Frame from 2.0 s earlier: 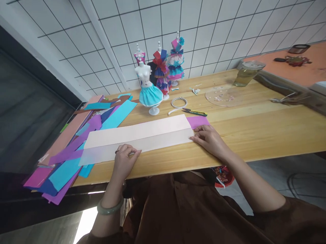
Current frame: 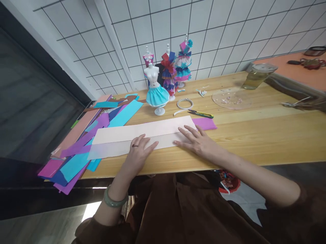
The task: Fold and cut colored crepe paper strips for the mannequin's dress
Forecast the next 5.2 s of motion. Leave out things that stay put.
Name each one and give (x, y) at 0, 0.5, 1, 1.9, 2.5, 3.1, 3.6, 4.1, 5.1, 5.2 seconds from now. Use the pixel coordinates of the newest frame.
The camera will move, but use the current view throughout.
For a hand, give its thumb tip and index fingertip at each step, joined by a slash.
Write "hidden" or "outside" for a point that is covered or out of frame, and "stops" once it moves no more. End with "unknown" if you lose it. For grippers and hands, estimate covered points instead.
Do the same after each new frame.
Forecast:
pale pink crepe paper sheet: (145, 136) (145, 135) (145, 137) (144, 136) (158, 135) (163, 137) (161, 139) stops
narrow purple crepe paper strip: (77, 150) (77, 150) (77, 150) (77, 150) (88, 151) (106, 143) stops
wide purple crepe paper strip: (204, 123) (204, 123) (204, 123) (204, 123) (214, 121) stops
left hand: (148, 151)/(157, 144) (153, 155)/(161, 149) (152, 153)/(161, 150) (152, 154)/(161, 150) (162, 153)/(171, 150) (167, 157)/(175, 152) (142, 163)/(143, 161) (132, 164)/(131, 166) (132, 163)/(128, 167) (132, 163)/(128, 167)
right hand: (189, 145)/(176, 142) (190, 146)/(176, 145) (208, 148)/(195, 142) (197, 144)/(192, 139) (214, 141)/(208, 137) (190, 160)/(179, 151) (185, 164)/(177, 153) (174, 152)/(171, 150) (166, 152)/(169, 155) (166, 152)/(169, 155)

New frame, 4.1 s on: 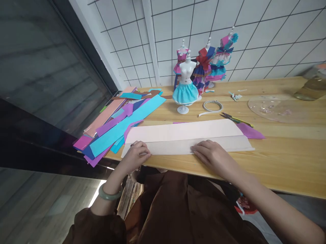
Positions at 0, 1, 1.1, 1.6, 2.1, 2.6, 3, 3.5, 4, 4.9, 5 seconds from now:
right hand: (196, 153)/(192, 151) (187, 151)/(189, 155) (187, 151)/(189, 155) (193, 157)/(188, 151) (218, 165)/(215, 150) (220, 166)/(217, 151) (186, 168)/(182, 150) (164, 175)/(161, 159) (189, 172)/(188, 156) (203, 168)/(201, 151) (186, 171)/(182, 153)

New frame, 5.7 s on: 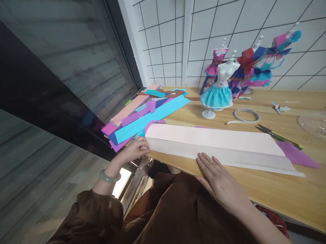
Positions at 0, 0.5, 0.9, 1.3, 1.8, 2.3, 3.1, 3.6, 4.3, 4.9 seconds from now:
left hand: (150, 152)/(150, 151) (148, 147)/(146, 150) (149, 147)/(145, 149) (148, 148)/(145, 149) (147, 148)/(147, 143) (147, 148)/(147, 143) (147, 148)/(150, 144) (165, 167)/(166, 151) (156, 161)/(158, 148) (157, 160)/(159, 147)
right hand: (197, 177)/(196, 159) (198, 178)/(196, 159) (198, 178)/(196, 159) (197, 178)/(196, 160) (181, 171)/(179, 156) (158, 172)/(156, 156) (208, 183)/(208, 165) (208, 184)/(209, 166) (227, 184)/(230, 165) (294, 186)/(288, 169)

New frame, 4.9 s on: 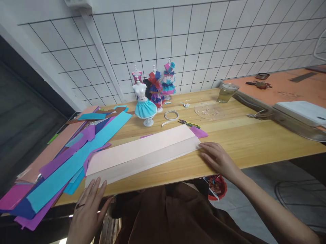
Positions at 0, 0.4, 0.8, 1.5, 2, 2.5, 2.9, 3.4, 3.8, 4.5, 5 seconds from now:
left hand: (110, 198)/(107, 181) (110, 198)/(107, 180) (109, 198)/(107, 181) (110, 198)/(107, 180) (109, 201)/(103, 180) (171, 185)/(164, 160) (184, 181)/(176, 157) unknown
right hand: (203, 155)/(198, 146) (199, 147)/(201, 150) (198, 146)/(203, 149) (197, 156)/(189, 151) (198, 148)/(197, 149) (197, 148)/(197, 150) (197, 148)/(198, 150) (192, 160)/(186, 152) (188, 170)/(180, 155) (194, 168)/(192, 148) (184, 176)/(179, 158)

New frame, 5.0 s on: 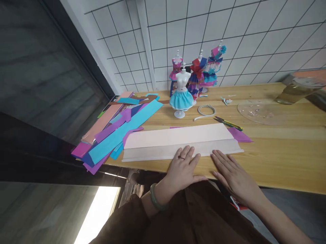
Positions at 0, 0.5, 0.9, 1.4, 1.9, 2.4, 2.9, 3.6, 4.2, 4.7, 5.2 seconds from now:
pale pink crepe paper sheet: (179, 143) (180, 142) (177, 142) (174, 143) (173, 141) (175, 139) (190, 129) (213, 121) (206, 118) (120, 76) (150, 111)
left hand: (207, 181)/(200, 155) (161, 177)/(160, 156) (148, 167)/(149, 153) (154, 134)/(154, 131) (150, 132)/(151, 124) (144, 129)/(142, 134) (156, 127)/(156, 125) (185, 123)/(184, 109) (186, 117)/(187, 122) (137, 92)/(133, 90) (149, 99)/(148, 97)
right hand: (213, 174)/(210, 156) (215, 173)/(212, 155) (226, 160)/(220, 147) (228, 132)/(228, 134) (228, 134)/(228, 135) (231, 132)/(228, 131) (260, 114)/(254, 115) (324, 90)/(315, 90) unknown

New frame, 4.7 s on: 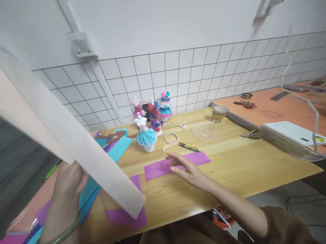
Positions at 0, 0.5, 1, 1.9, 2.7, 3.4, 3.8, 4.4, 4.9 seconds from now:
pale pink crepe paper sheet: (71, 139) (116, 158) (124, 168) (130, 171) (131, 170) (127, 170) (126, 170) (126, 169) (125, 173)
narrow purple crepe paper strip: (127, 217) (127, 217) (127, 217) (127, 217) (127, 217) (127, 217) (132, 217) (122, 224) (81, 196)
left hand: (94, 150)/(91, 146) (113, 146)/(113, 142) (118, 151)/(117, 149) (113, 157)/(112, 154) (119, 141)/(117, 137) (109, 150)/(109, 145) (137, 228)/(138, 219) (76, 208)/(80, 203) (38, 175)/(43, 170)
right hand: (172, 170)/(167, 155) (146, 181)/(144, 168) (140, 190)/(143, 183) (154, 173)/(157, 178) (152, 174)/(157, 179) (153, 174)/(157, 179) (153, 175)/(157, 178) (153, 178)/(154, 173) (151, 177)/(153, 178)

